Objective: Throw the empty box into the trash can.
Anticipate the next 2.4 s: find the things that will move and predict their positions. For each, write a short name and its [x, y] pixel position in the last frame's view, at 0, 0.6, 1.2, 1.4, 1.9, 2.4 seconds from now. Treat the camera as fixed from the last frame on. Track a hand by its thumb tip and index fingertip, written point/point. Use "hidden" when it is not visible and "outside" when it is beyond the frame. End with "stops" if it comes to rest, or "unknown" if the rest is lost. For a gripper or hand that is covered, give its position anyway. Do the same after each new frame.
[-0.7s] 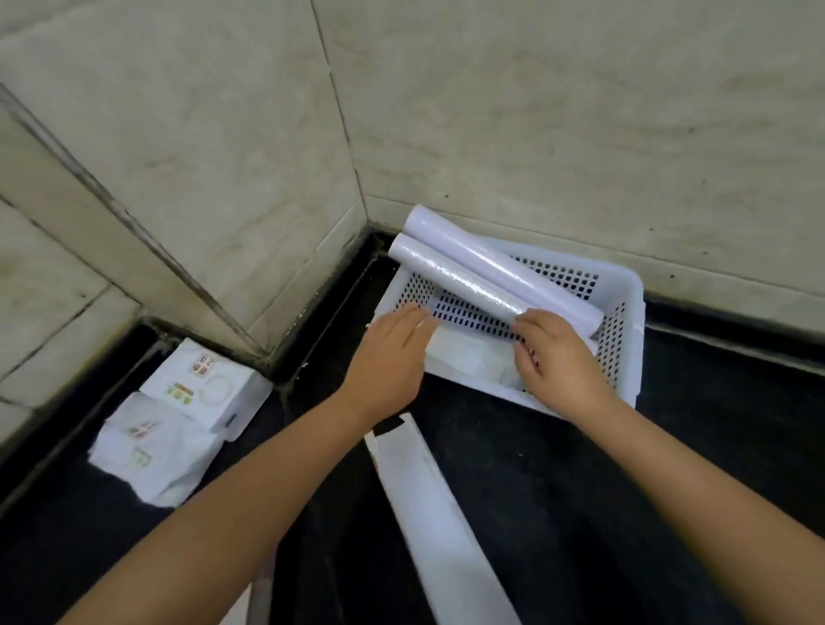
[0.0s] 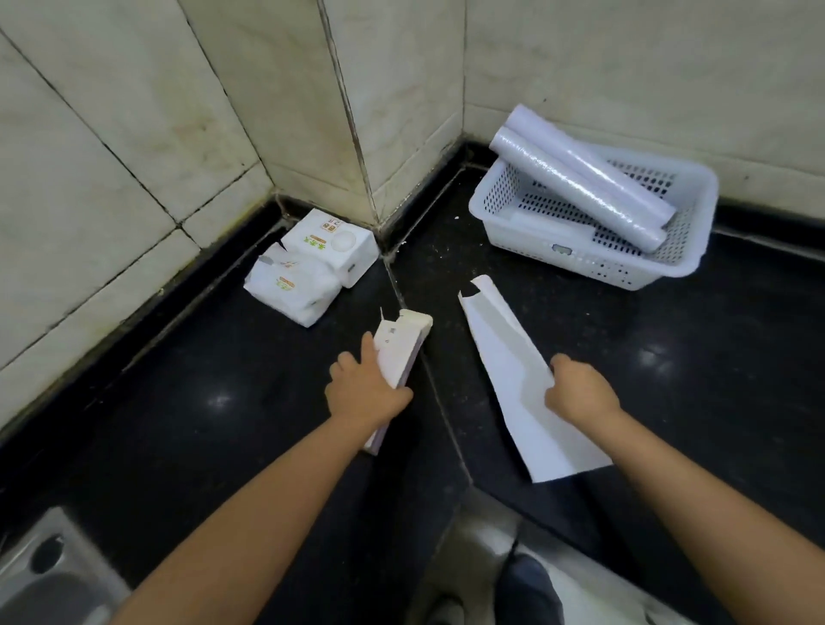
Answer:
empty purple and white cardboard box: [394, 367] outside hidden hidden hidden hidden
white paper sheet: [526, 384] outside hidden hidden hidden hidden
left hand: [409, 391]/[364, 332] outside unknown

